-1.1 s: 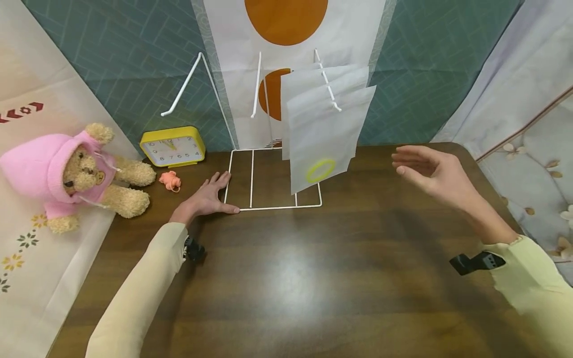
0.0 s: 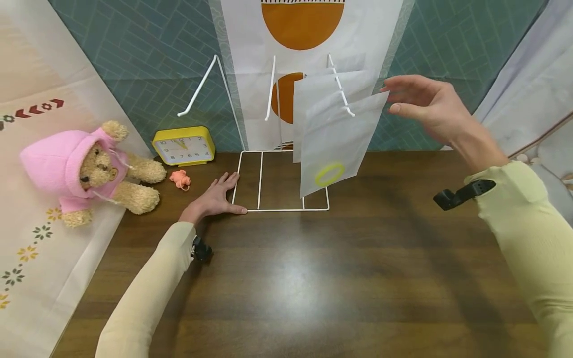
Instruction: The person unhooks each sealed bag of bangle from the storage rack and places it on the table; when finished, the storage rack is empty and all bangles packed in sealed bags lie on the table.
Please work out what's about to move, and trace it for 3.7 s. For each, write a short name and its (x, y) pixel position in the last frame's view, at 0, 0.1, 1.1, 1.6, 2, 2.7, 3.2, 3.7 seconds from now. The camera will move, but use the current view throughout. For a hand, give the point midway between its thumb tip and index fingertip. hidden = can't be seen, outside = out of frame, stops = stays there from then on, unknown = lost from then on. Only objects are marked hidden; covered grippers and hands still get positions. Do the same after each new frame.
sealed bag with yellow bangle: (338, 143) (338, 143) (339, 149) (341, 148) (341, 149) (346, 153) (349, 157) (369, 159)
right hand: (386, 97) (383, 99) (365, 101) (360, 107) (359, 107) (363, 109) (369, 113) (394, 113)

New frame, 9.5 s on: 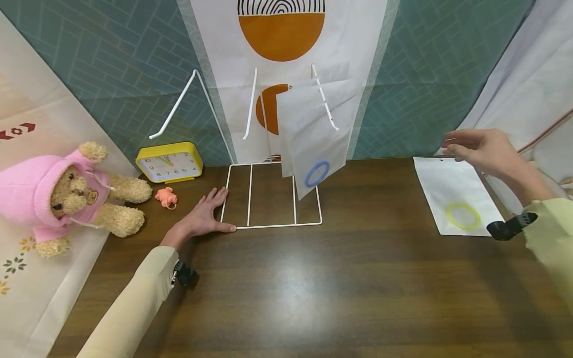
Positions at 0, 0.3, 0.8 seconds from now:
right hand: (444, 143) (410, 133) (382, 116)

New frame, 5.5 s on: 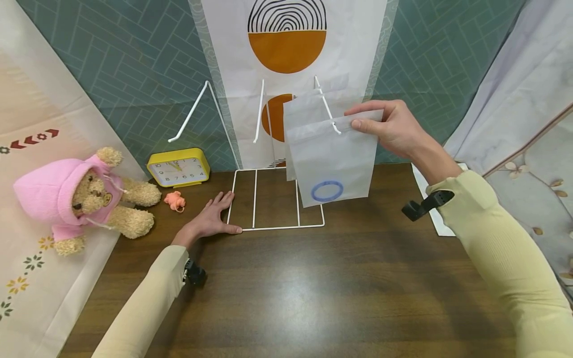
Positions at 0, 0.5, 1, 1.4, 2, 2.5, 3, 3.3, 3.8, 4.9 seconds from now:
sealed bag with blue bangle: (332, 158) (335, 163) (343, 171) (375, 175) (412, 193) (415, 187) (412, 192) (402, 186) (396, 190) (389, 194)
right hand: (345, 119) (349, 124) (361, 128) (400, 135) (443, 154) (441, 156) (434, 153) (420, 143) (407, 148) (391, 154)

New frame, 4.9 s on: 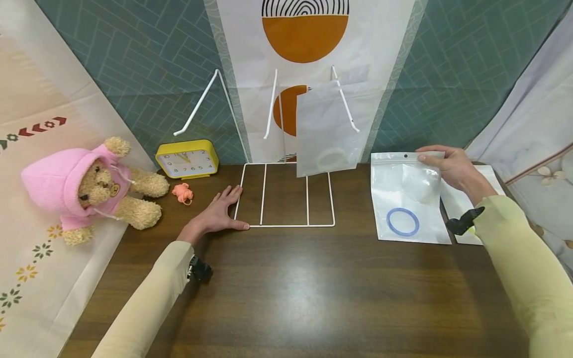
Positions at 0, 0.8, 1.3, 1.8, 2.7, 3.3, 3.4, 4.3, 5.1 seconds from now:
right hand: (412, 153) (408, 155) (408, 158) (412, 156) (398, 136) (386, 109) (386, 105) (368, 86) (357, 86)

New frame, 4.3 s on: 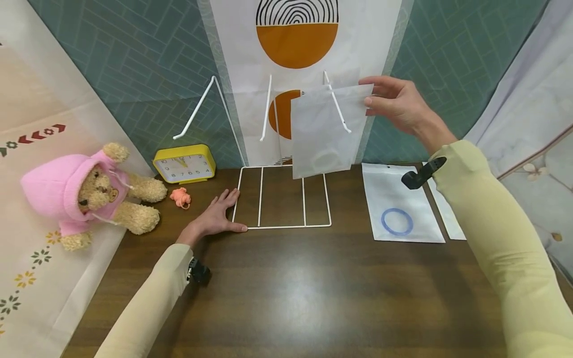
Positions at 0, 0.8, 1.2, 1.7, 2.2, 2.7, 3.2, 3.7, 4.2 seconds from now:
sealed bag with white bangle: (328, 131) (328, 132) (328, 132) (327, 132) (328, 133) (330, 135) (331, 139) (334, 145) (337, 152)
right hand: (359, 91) (348, 90) (345, 90) (341, 91) (340, 91) (342, 92) (346, 96) (348, 101) (351, 107)

